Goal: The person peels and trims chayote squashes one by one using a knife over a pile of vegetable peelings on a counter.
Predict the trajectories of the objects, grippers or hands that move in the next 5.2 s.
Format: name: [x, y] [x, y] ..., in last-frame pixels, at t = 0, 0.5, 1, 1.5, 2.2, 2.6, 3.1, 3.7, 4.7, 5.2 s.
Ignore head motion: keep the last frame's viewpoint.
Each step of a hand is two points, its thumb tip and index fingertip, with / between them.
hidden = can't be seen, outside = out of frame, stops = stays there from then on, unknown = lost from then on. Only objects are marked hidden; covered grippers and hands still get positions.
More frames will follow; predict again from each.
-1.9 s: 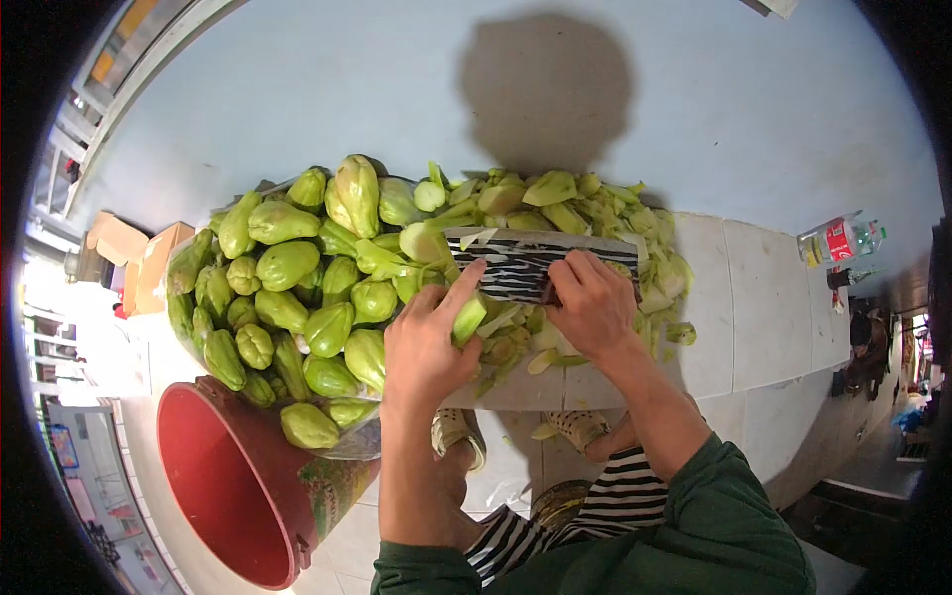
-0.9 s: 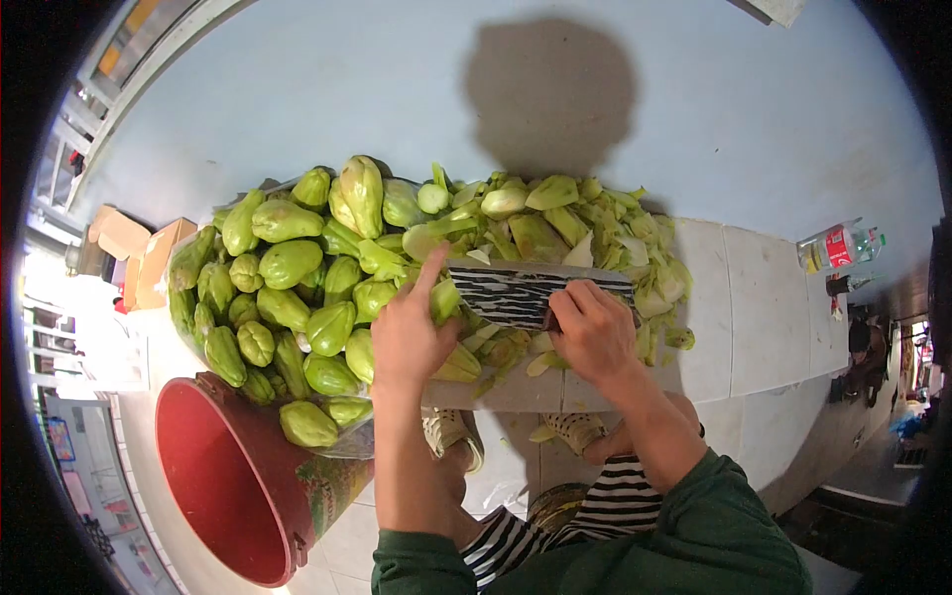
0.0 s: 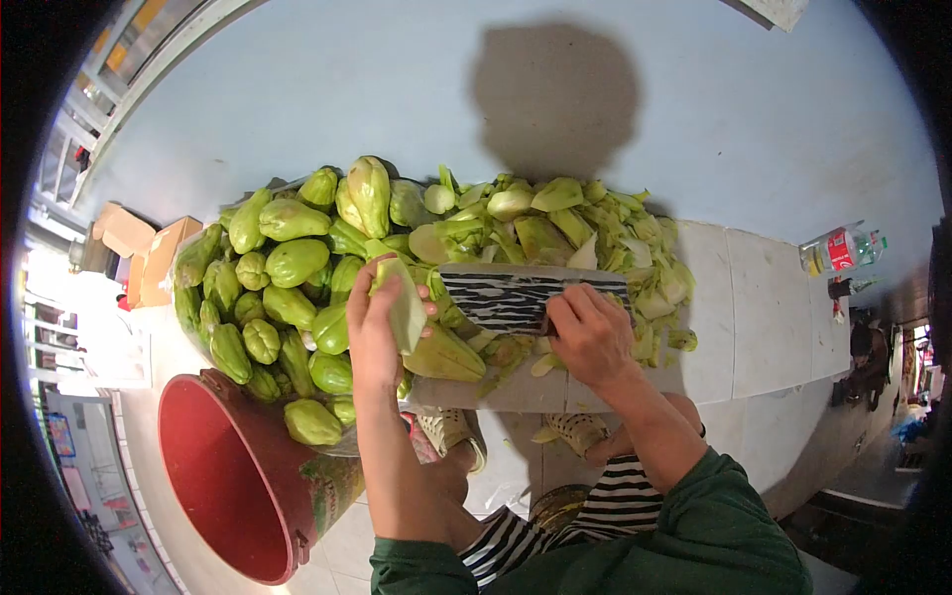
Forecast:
black patterned cleaver with wooden handle: [528, 296] [516, 302] [512, 300] [512, 297] [518, 271] [505, 284] [512, 291] [533, 307] [531, 295] [538, 292]
peeled chayote half: [400, 302] [409, 295] [394, 292] [402, 294] [352, 310] [294, 367] [352, 442] [387, 480] [363, 491] [350, 497]
left hand: [405, 284]/[396, 259] [456, 311]/[422, 256] [437, 304]/[401, 256] [450, 313]/[413, 256] [312, 290]/[347, 262] [293, 320]/[292, 320] [423, 296]/[432, 292] [338, 487]/[351, 479] [409, 461]/[413, 465] [372, 509]/[330, 485]
right hand: [556, 318]/[559, 313] [551, 327]/[550, 314] [546, 328]/[543, 318] [545, 326]/[542, 314] [555, 298]/[561, 283] [536, 312]/[548, 296] [539, 312]/[548, 298] [537, 326]/[551, 312] [549, 317]/[566, 309] [554, 315]/[572, 305]

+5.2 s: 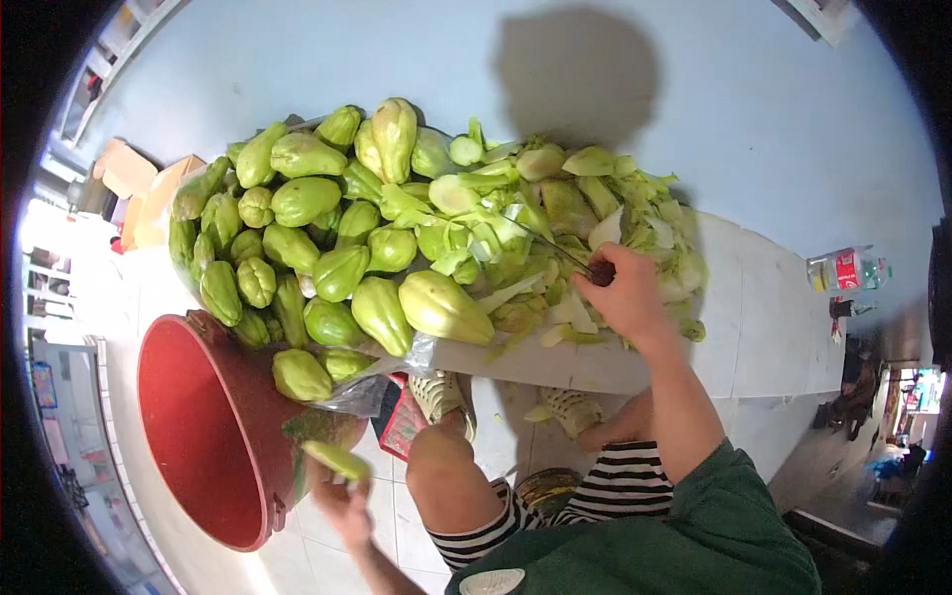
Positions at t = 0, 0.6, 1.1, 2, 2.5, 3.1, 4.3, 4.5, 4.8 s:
black patterned cleaver with wooden handle: [565, 253] [687, 192] [703, 193] [645, 216] [526, 281] [521, 286] [529, 258] stops
peeled chayote half: [540, 162] [540, 162] [543, 155] [360, 202] [425, 273] [430, 273] [477, 279] stops
left hand: [360, 475]/[315, 445] [230, 431]/[243, 423] [567, 201]/[575, 160] [366, 186]/[381, 164] [364, 251]/[408, 217] [360, 242]/[414, 221] [421, 239]/[468, 219] stops
right hand: [580, 279]/[600, 270] [683, 225]/[699, 222] [700, 238]/[714, 210] [658, 245]/[666, 226] [559, 293]/[567, 302] [549, 295]/[555, 298] [552, 271]/[557, 288] [552, 271]/[557, 285] [537, 283]/[541, 277]

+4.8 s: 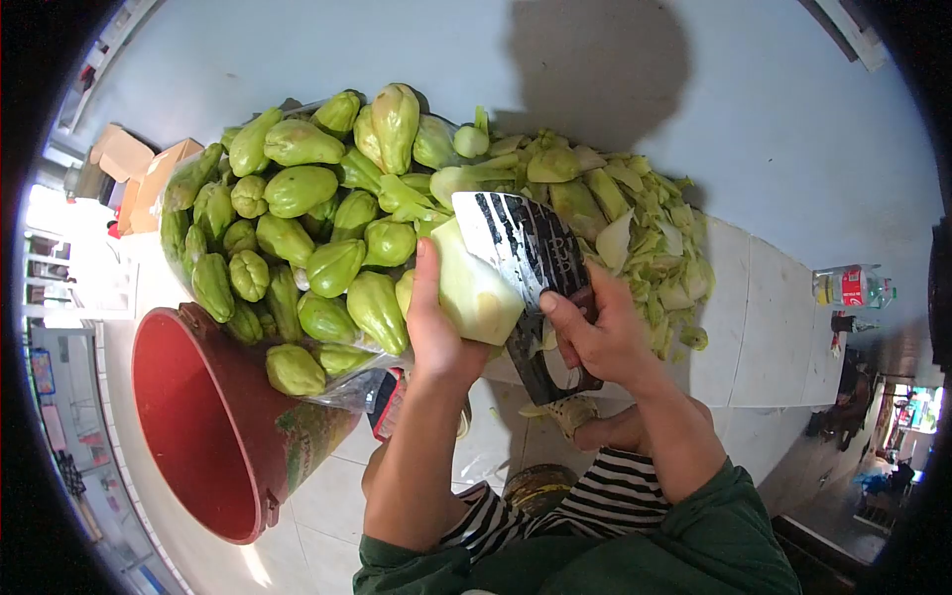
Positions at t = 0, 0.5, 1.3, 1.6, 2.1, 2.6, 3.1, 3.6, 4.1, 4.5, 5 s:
black patterned cleaver with wooden handle: [533, 271] [543, 268] [571, 234] [617, 203] [500, 284] [449, 351] [452, 343] [456, 332] [448, 322] [498, 270] [535, 252]
peeled chayote half: [474, 284] [487, 284] [422, 264] [427, 268] [409, 263] [382, 274] [404, 275] [428, 268] [435, 265] [440, 275] [452, 262]
pale chayote core slice: hidden [508, 302] [527, 261] [570, 211] [593, 157] stops
left hand: [417, 241]/[474, 221] [435, 243]/[479, 226] [361, 237]/[429, 215] [366, 237]/[432, 213] [338, 264]/[388, 212] [314, 296]/[350, 229] [331, 295]/[365, 238] [386, 281]/[395, 229] [379, 270]/[421, 224] [391, 246]/[434, 218] [386, 230]/[444, 209]
right hand: [543, 300]/[547, 292] [519, 323]/[550, 288] [538, 284]/[577, 258] [581, 238]/[626, 231] [534, 305]/[547, 290] [500, 381]/[491, 358] [503, 383]/[499, 353] [498, 379]/[497, 343] [493, 371]/[493, 337] [530, 312]/[540, 291] [545, 285]/[552, 256]

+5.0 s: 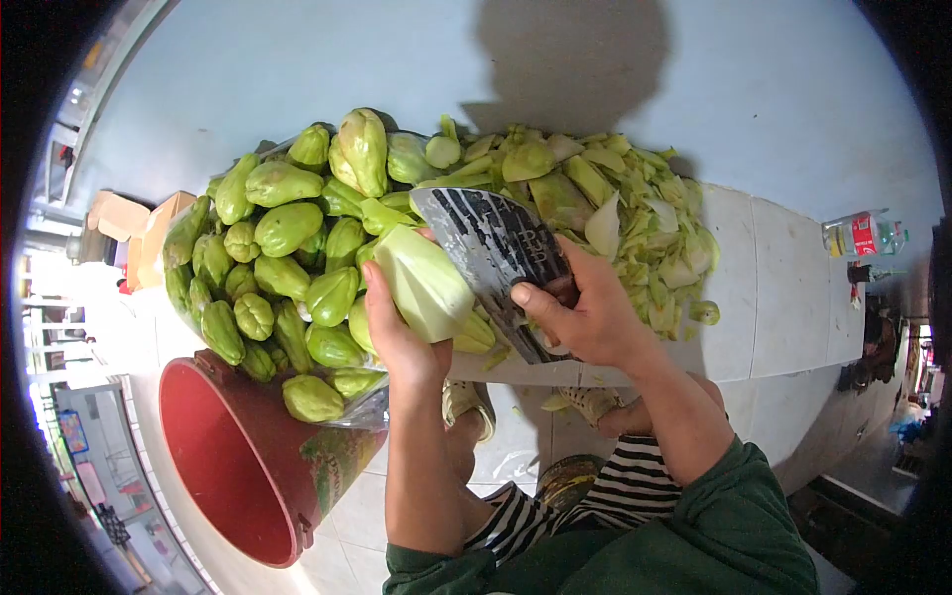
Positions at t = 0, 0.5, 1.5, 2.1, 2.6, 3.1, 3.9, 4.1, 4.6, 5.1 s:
black patterned cleaver with wooden handle: [506, 260] [510, 274] [504, 281] [508, 279] [505, 278] [505, 278] [501, 270] [501, 280] [493, 276] [511, 263]
peeled chayote half: [424, 284] [421, 287] [422, 288] [415, 289] [431, 291] [416, 289] [444, 296] [433, 291] [440, 302] [433, 287]
left hand: [353, 265]/[410, 233] [350, 265]/[416, 232] [352, 267]/[406, 239] [341, 266]/[409, 233] [362, 269]/[417, 236] [350, 272]/[409, 234] [379, 269]/[432, 238] [363, 267]/[421, 235] [386, 269]/[436, 244] [368, 266]/[423, 233]
right hand: [518, 294]/[526, 260] [521, 286]/[528, 274] [517, 293]/[528, 285] [521, 292]/[531, 283] [520, 289]/[530, 285] [519, 286]/[528, 285] [513, 283]/[524, 278] [514, 291]/[526, 283] [506, 291]/[516, 285] [521, 276]/[529, 272]

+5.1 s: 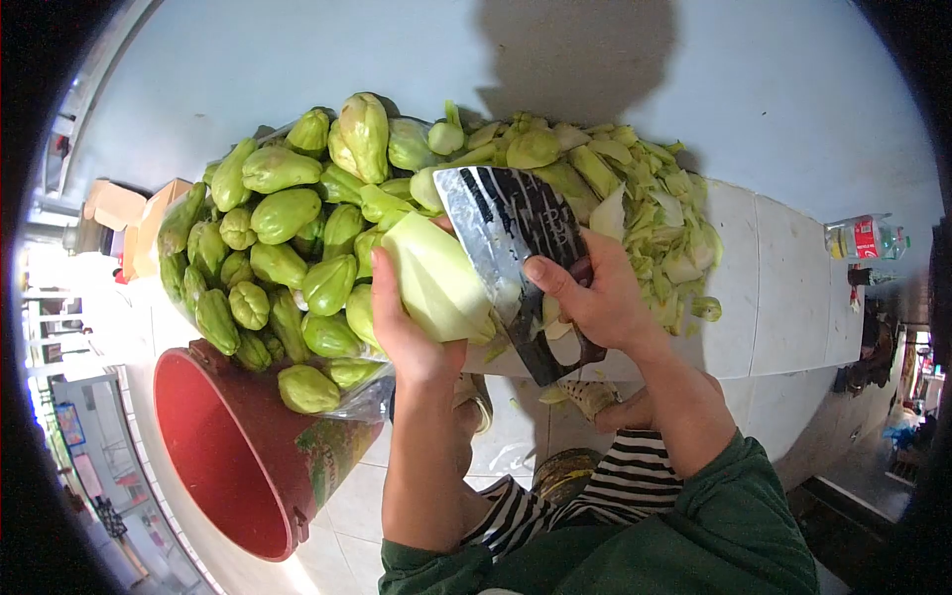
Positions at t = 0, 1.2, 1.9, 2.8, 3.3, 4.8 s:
black patterned cleaver with wooden handle: [518, 253] [542, 227] [542, 226] [555, 218] [561, 218] [577, 223]
peeled chayote half: [436, 277] [446, 258] [437, 255] [458, 262] [432, 253] [464, 268]
left hand: [367, 253]/[426, 220] [510, 267]/[456, 229] [491, 262]/[436, 221] [523, 278]/[457, 224] [492, 257]/[434, 229] [512, 284]/[484, 230]
right hand: [528, 267]/[535, 263] [544, 253]/[553, 256] [545, 245]/[556, 248] [556, 244]/[566, 240] [563, 240]/[569, 234] [580, 232]/[581, 235]

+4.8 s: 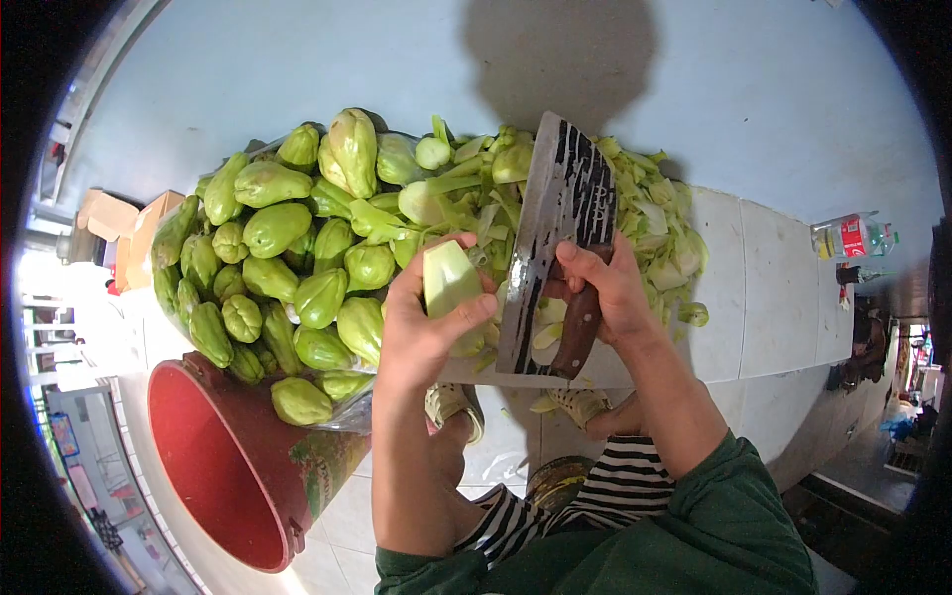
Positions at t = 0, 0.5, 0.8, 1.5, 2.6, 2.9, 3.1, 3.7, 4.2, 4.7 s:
black patterned cleaver with wooden handle: [559, 235] [559, 234] [560, 232] [550, 236] [532, 246] [527, 251] [521, 258] [499, 289] stops
peeled chayote half: [451, 281] [445, 284] [436, 282] [428, 294] [424, 296] [423, 296] [420, 296] [410, 281] [411, 282] [423, 283]
left hand: [497, 296]/[469, 244] [490, 298]/[471, 242] [472, 280]/[448, 240] [423, 253]/[428, 241] unknown
right hand: [562, 244]/[564, 246] [559, 247]/[561, 247] [553, 250]/[558, 245] [553, 249]/[551, 253] [532, 281]/[537, 253] [523, 288]/[533, 257] [514, 299]/[530, 269] [513, 285]/[515, 300] [511, 285]/[516, 301] [513, 271]/[518, 293]

